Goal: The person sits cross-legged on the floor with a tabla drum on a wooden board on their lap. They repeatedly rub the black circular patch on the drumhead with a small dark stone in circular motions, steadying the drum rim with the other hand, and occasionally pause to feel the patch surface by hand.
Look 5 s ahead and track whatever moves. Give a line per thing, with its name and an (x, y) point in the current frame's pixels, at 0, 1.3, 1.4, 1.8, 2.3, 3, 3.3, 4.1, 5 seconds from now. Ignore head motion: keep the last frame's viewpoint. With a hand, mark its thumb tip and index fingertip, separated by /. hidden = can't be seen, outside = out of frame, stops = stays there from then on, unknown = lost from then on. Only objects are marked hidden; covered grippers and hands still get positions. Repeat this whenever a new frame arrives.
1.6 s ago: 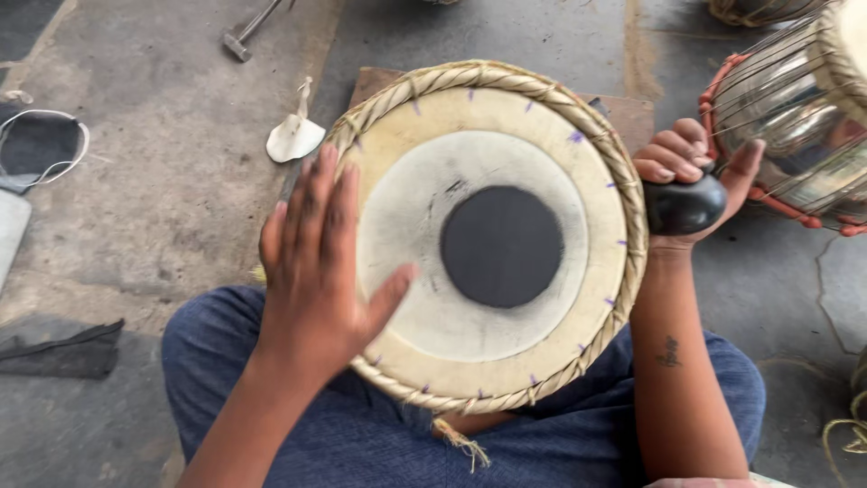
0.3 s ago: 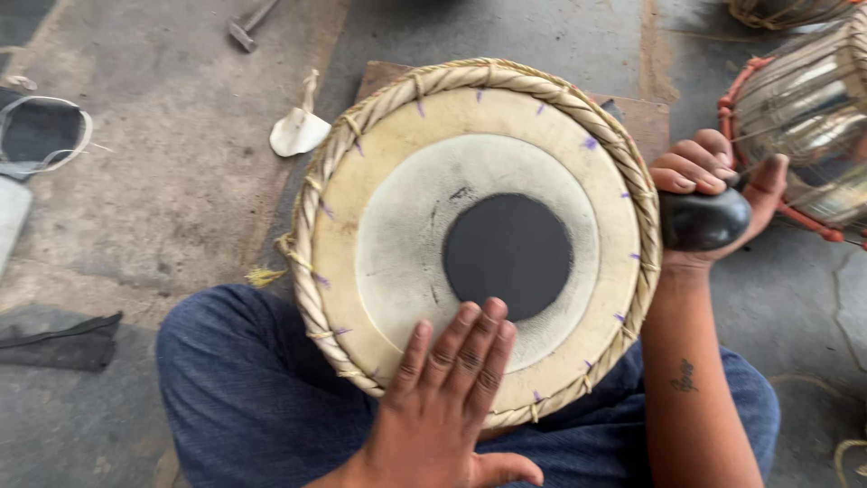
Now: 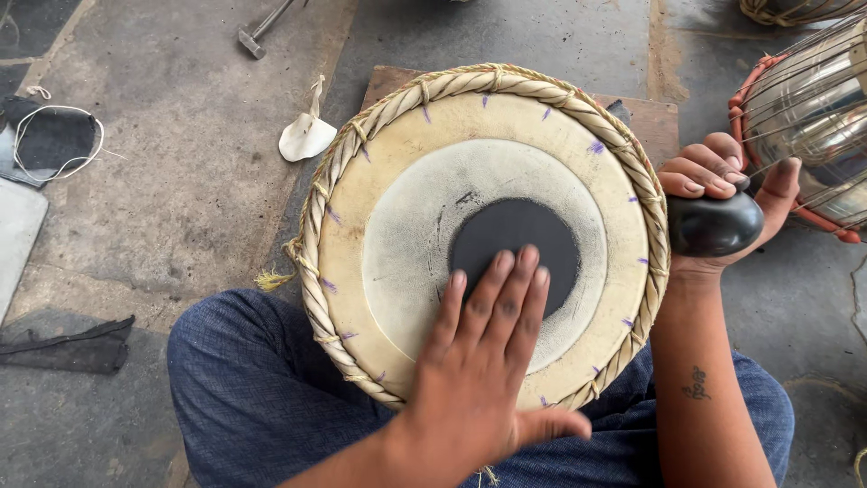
tabla drum with braided rim and purple marks: (484, 248) (479, 238) (481, 228) (473, 200) (468, 211) (471, 209) (473, 205) (467, 216) (468, 205)
smooth black polishing stone: (714, 224) (696, 224) (689, 218) (633, 216) hidden hidden hidden hidden hidden
small lump of black paste: (741, 183) (718, 185) (710, 182) (688, 166) (652, 140) (623, 112) (614, 103) hidden (672, 134)
left hand: (576, 431)/(522, 272) (540, 453)/(498, 345) (528, 434)/(490, 320) (527, 363)/(487, 254) (567, 256)/(543, 223) (543, 140)/(526, 125) (509, 69)/(492, 41) (588, 265)/(596, 223) (505, 33)/outside
right hand: (794, 169)/(739, 196) (783, 167)/(728, 189) (778, 164)/(723, 186) (692, 187)/(650, 194) (654, 153)/(667, 148) (611, 170)/(625, 128) (608, 161)/(622, 105) (619, 156)/(607, 134) (689, 153)/(689, 145)

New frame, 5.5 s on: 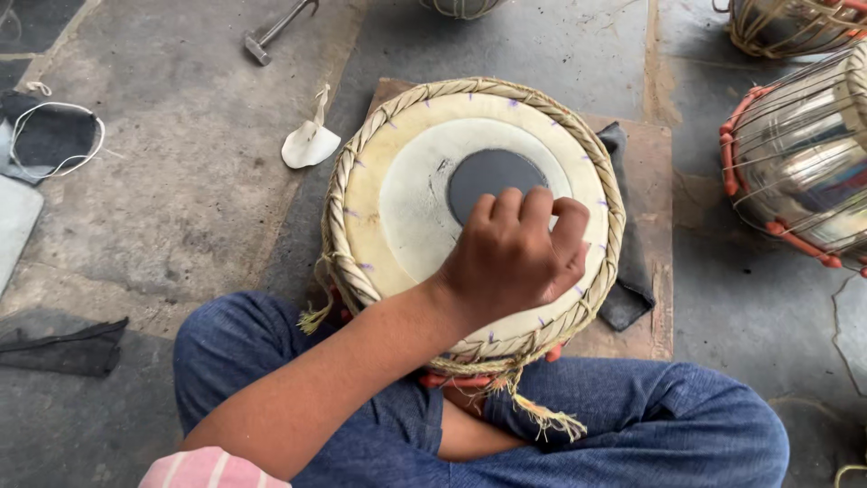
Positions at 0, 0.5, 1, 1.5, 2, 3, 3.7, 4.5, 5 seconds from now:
tabla drum with braided rim and purple marks: (474, 228) (474, 228) (474, 228) (474, 228) (474, 228) (485, 256) (485, 252) (480, 258) (474, 250)
smooth black polishing stone: hidden hidden hidden hidden (521, 275) (519, 130) (535, 100) hidden hidden
left hand: (572, 232)/(547, 207) (569, 229)/(544, 210) (568, 233)/(541, 219) (568, 241)/(556, 187) (450, 173)/(413, 91) (408, 176)/(365, 169) (413, 176)/(362, 161) (407, 175)/(362, 154) (412, 174)/(380, 113)
right hand: (615, 342)/(630, 320) (553, 381)/(575, 347) (567, 390)/(604, 339) (615, 377)/(675, 299) (498, 274)/(514, 236) (490, 148)/(513, 145) (501, 114)/(528, 109) (414, 265)/(439, 239) (416, 310)/(428, 275)

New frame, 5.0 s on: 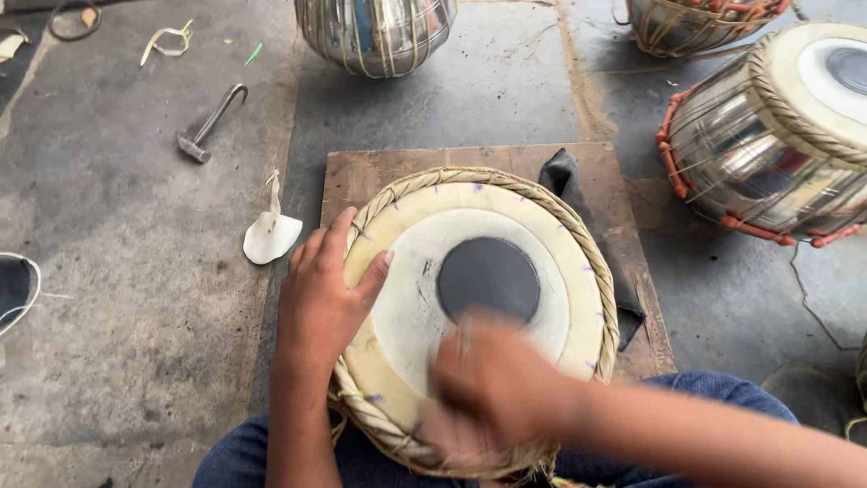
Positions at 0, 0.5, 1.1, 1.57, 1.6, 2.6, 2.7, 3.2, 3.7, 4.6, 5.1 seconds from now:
tabla drum with braided rim and purple marks: (473, 319) (469, 318) (440, 299) stops
left hand: (395, 264)/(349, 210) (541, 329)/(494, 301) (469, 212)/(448, 186) (485, 207)/(445, 180) (468, 184)/(427, 163) (515, 269)/(501, 244) (443, 171)/(420, 150) (505, 257)/(491, 226) (482, 236)/(453, 207) (458, 206)/(426, 151) (481, 240)/(459, 202)
right hand: (436, 405)/(438, 364) (595, 245)/(612, 209) (566, 232)/(559, 201) (565, 233)/(555, 201) (565, 232)/(555, 200) (566, 234)/(554, 202) (564, 235)/(555, 203) (570, 237)/(559, 204) (569, 233)/(558, 206) stops

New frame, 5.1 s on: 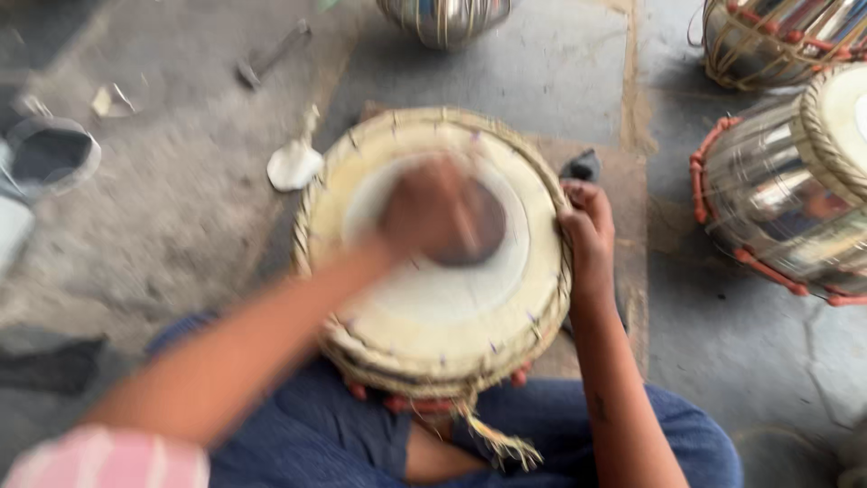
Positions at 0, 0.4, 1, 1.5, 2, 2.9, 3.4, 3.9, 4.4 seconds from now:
left hand: (481, 202)/(468, 159) (478, 194)/(463, 166) (503, 280)/(475, 251) (473, 185)/(449, 177) (494, 185)/(463, 107) (517, 273)/(499, 239) (531, 314)/(511, 279) (498, 192)/(465, 176) (475, 164)/(452, 134)
right hand: (570, 213)/(565, 189) (569, 216)/(565, 190) (570, 219)/(566, 198) (570, 220)/(566, 200) (572, 217)/(568, 198) (569, 208)/(568, 197) (570, 207)/(569, 196) (580, 204)/(572, 194) (554, 223)/(562, 184)

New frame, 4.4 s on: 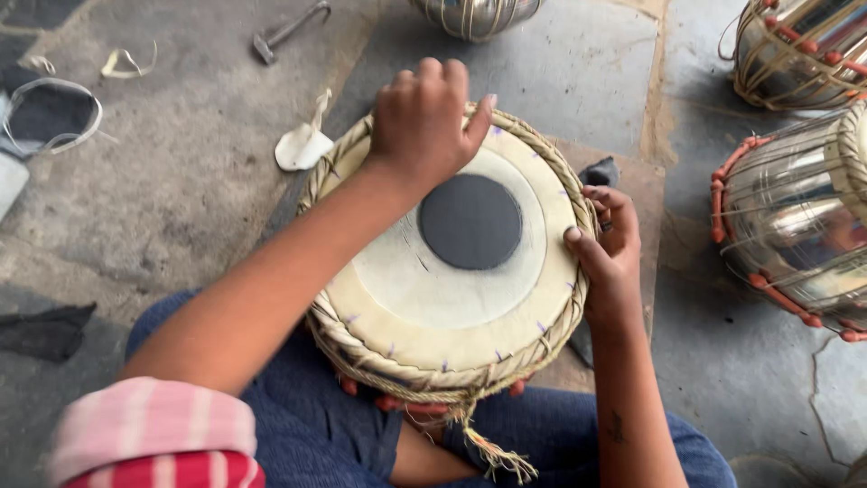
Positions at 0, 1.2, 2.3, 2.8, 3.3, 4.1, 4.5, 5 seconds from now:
left hand: (492, 162)/(472, 128) (472, 134)/(448, 137) (502, 166)/(468, 142) (468, 142)/(434, 135) (520, 251)/(494, 180) (507, 226)/(513, 170) (530, 241)/(515, 203) (532, 327)/(546, 229)
right hand: (568, 230)/(581, 190) (579, 218)/(585, 198) (586, 217)/(589, 195) (582, 213)/(586, 193) (579, 218)/(584, 195) (579, 214)/(584, 195) (579, 221)/(579, 195) (578, 231)/(581, 205)

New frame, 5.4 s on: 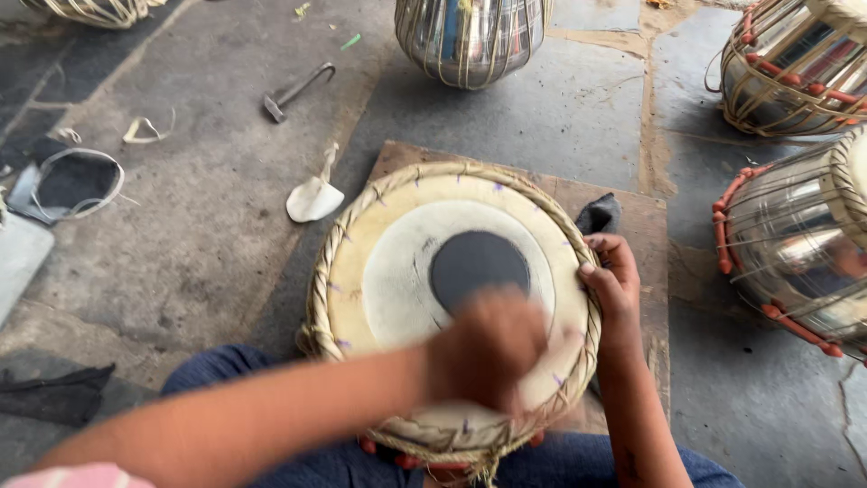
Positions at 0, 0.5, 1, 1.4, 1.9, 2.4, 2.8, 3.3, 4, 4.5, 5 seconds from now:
tabla drum with braided rim and purple marks: (454, 312) (458, 311) (452, 307) (453, 308) (458, 308) (454, 307) (454, 307) (470, 319) (473, 321) stops
left hand: (539, 351)/(551, 268) (492, 198)/(478, 141) (548, 301)/(557, 241) (548, 346)/(557, 283) (543, 284)/(530, 219) (605, 451)/(604, 313) (420, 237)/(386, 158) (418, 253)/(400, 196) (425, 248)/(390, 196) (428, 244)/(394, 182) (421, 249)/(395, 190)
right hand: (587, 271)/(587, 248) (585, 266)/(583, 241) (588, 268)/(587, 244) (592, 273)/(592, 245) (599, 276)/(596, 248) (624, 282)/(638, 266) (506, 371)/(514, 350) (389, 342)/(431, 315) (380, 409)/(411, 338) (507, 197)/(553, 180) (372, 353)/(402, 300)

